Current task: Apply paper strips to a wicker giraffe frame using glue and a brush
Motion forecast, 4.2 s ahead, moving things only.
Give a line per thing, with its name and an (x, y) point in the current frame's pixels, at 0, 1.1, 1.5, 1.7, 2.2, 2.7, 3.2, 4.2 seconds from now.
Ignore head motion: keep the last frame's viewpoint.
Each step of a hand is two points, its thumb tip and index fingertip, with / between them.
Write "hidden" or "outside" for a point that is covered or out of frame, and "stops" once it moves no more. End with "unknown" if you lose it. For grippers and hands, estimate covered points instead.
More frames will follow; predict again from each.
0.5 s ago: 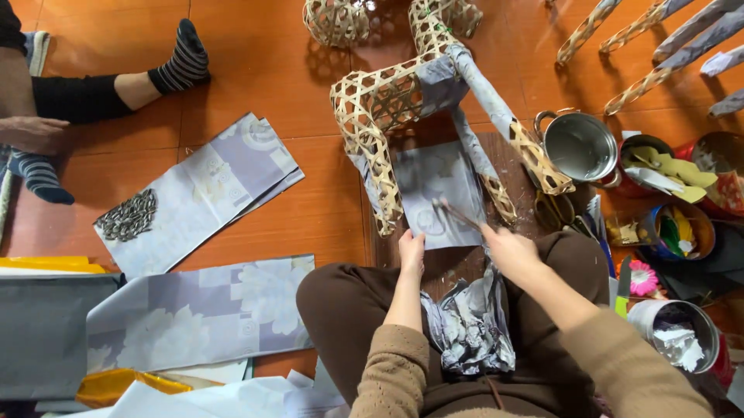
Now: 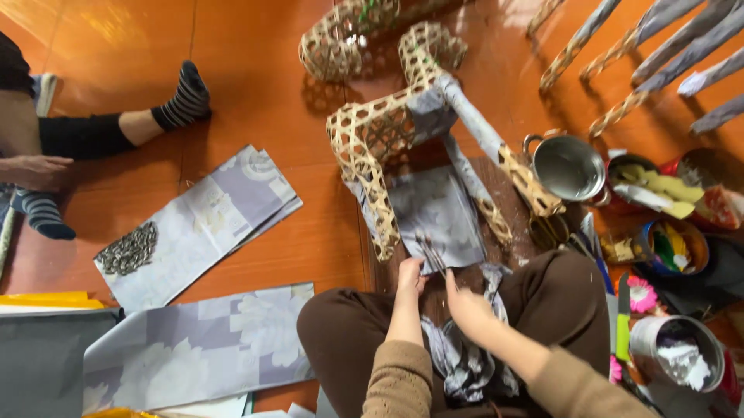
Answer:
thin glue brush: (434, 258) (461, 191) (570, 188) (558, 182) (509, 232) (488, 269) (435, 224) (470, 199)
right hand: (454, 298)/(449, 271) (476, 219)/(474, 201) (562, 218)/(565, 205) (557, 208)/(557, 196) (520, 242)/(506, 234) (507, 290)/(497, 283) (466, 259)/(452, 238) (483, 239)/(479, 212)

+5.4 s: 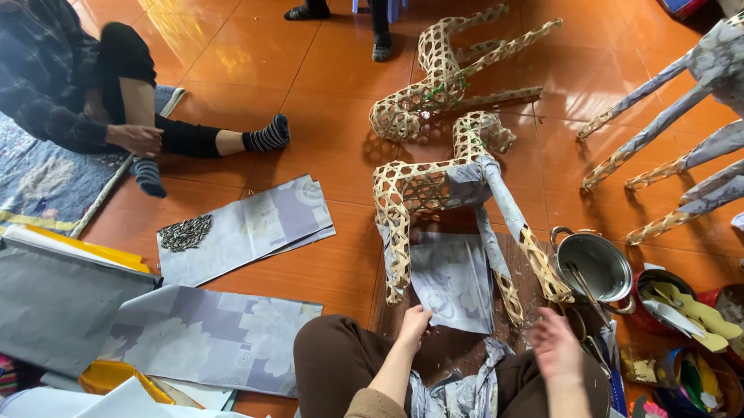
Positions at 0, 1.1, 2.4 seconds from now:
small grey-lilac patterned paper sheet: (450, 280) (442, 278) (461, 359)
left hand: (432, 313)/(437, 314) (399, 297)/(404, 294) (395, 283)/(395, 282)
right hand: (550, 323)/(542, 313) (450, 319)/(450, 317) (470, 367)/(460, 363)

